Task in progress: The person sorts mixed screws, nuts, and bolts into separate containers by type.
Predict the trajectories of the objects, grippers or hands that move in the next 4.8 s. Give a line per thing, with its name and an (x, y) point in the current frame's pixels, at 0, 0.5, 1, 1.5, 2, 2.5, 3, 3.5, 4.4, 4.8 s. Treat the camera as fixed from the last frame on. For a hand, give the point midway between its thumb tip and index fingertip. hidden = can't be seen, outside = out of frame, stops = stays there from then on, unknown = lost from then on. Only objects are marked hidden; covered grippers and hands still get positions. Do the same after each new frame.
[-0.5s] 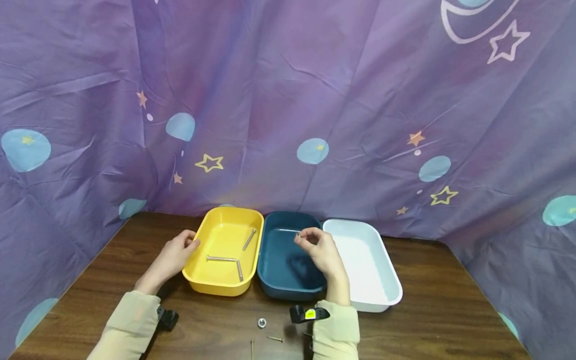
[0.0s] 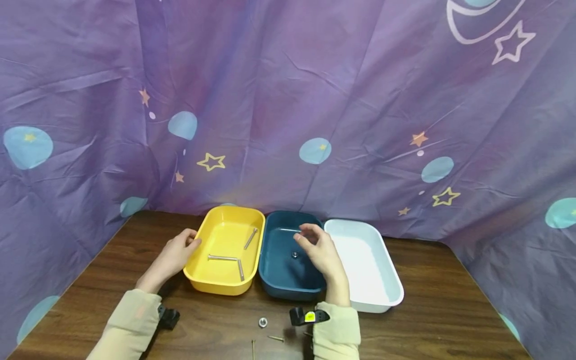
right hand: (305, 230) (314, 235) (323, 253) (331, 281) (333, 310) (326, 326) (328, 329) (326, 329) (327, 330) (325, 321)

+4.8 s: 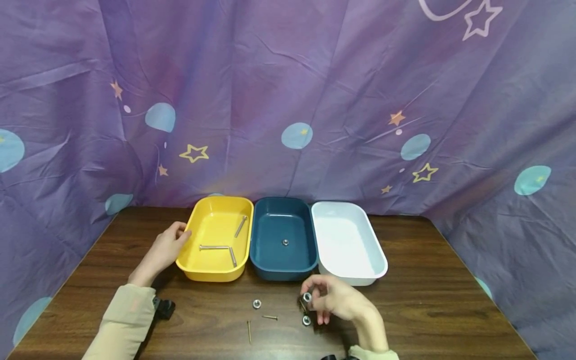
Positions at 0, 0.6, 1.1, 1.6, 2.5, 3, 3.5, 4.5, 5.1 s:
silver hex nut: (307, 297) (302, 261) (293, 223) (285, 216) (281, 220) stops
right hand: (314, 298) (308, 264) (298, 224) (290, 217) (283, 220) (280, 223) (269, 245) (263, 299) (262, 302)

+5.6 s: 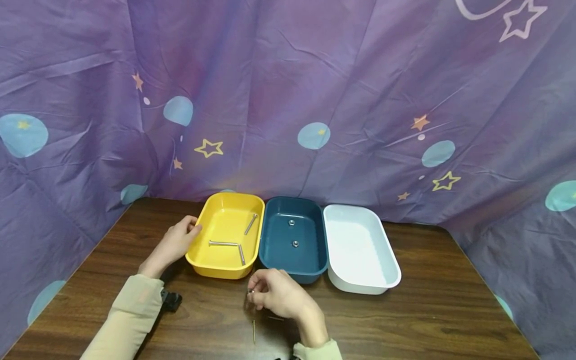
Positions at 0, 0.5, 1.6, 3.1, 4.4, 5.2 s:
silver hex nut: (251, 292) (253, 268) (295, 232) (272, 259) stops
right hand: (260, 293) (262, 269) (300, 233) (299, 219) (328, 269) (319, 323)

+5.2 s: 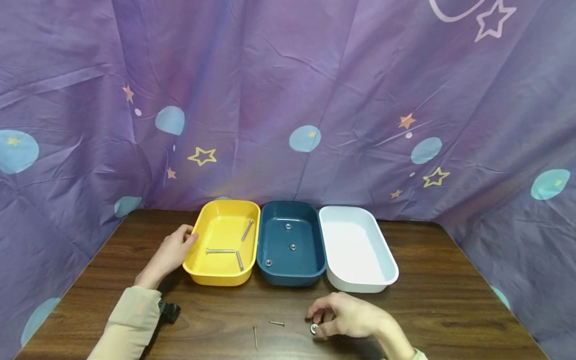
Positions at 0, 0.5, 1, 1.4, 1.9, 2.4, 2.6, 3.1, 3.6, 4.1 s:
silver hex nut: (314, 328) (316, 331) (314, 325) (311, 308) (299, 275) (298, 233) (303, 232) (299, 227) (294, 248) (294, 248)
right hand: (319, 323) (325, 330) (321, 326) (319, 307) (305, 276) (304, 235) (310, 233) (305, 228) (305, 219) (306, 216)

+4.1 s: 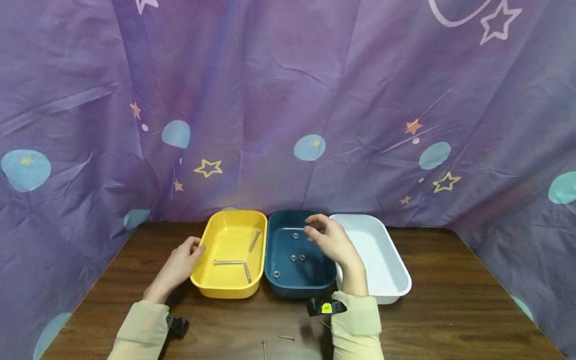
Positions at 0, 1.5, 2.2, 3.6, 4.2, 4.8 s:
left hand: (214, 243) (214, 242) (214, 242) (253, 241) (290, 299) (277, 340)
right hand: (313, 225) (392, 240) (396, 246) stops

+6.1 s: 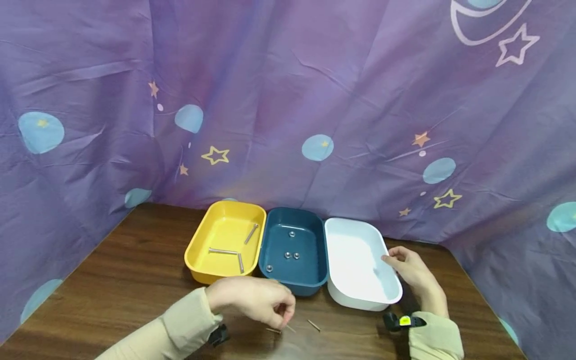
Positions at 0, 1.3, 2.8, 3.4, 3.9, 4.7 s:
long brass screw: (288, 327) (364, 242) hidden (348, 262) stops
left hand: (290, 320) (364, 240) (368, 276) (314, 320) (292, 332) (279, 333)

